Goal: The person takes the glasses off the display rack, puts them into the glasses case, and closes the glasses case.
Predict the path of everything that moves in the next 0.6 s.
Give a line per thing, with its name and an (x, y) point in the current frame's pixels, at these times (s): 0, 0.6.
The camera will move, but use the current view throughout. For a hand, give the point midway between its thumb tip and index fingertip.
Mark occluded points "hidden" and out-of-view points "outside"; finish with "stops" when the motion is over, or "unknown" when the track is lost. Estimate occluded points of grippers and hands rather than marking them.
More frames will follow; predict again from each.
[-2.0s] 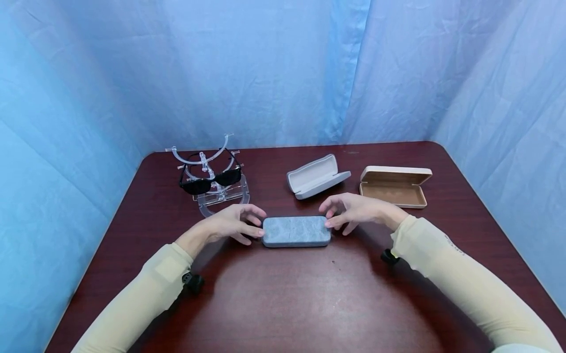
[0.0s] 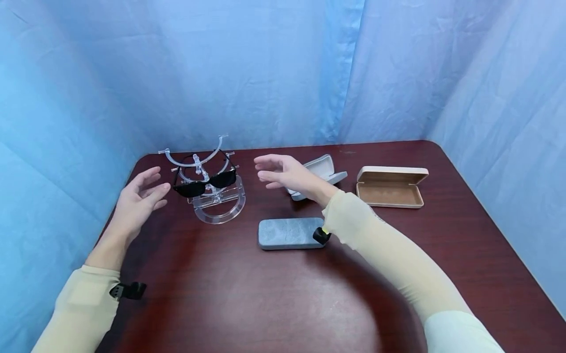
right hand: (261, 168) (247, 167)

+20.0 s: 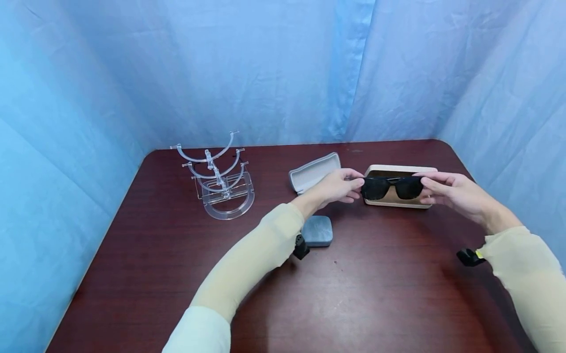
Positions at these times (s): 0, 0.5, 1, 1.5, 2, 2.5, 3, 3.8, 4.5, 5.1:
left hand: (367, 180) (379, 180) (378, 182) (377, 182) (374, 185) (374, 187) (373, 187) (372, 180) (375, 174) (374, 173)
right hand: (422, 182) (430, 184) (426, 185) (426, 186) (425, 186) (427, 187) (426, 189) (436, 180) (436, 171) (433, 172)

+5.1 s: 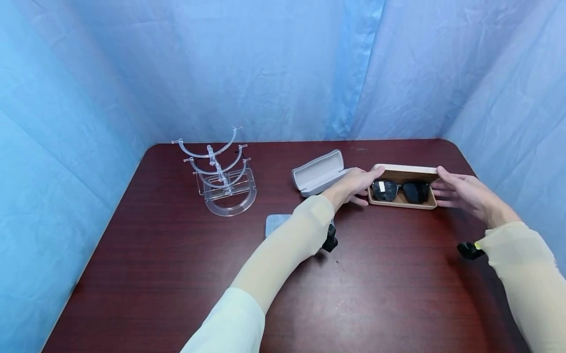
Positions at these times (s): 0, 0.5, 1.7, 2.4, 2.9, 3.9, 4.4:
left hand: (379, 172) (379, 170) (384, 176) (386, 180) (384, 182) (384, 185) (383, 189)
right hand: (439, 172) (439, 173) (440, 178) (438, 180) (438, 182) (438, 184) (438, 187)

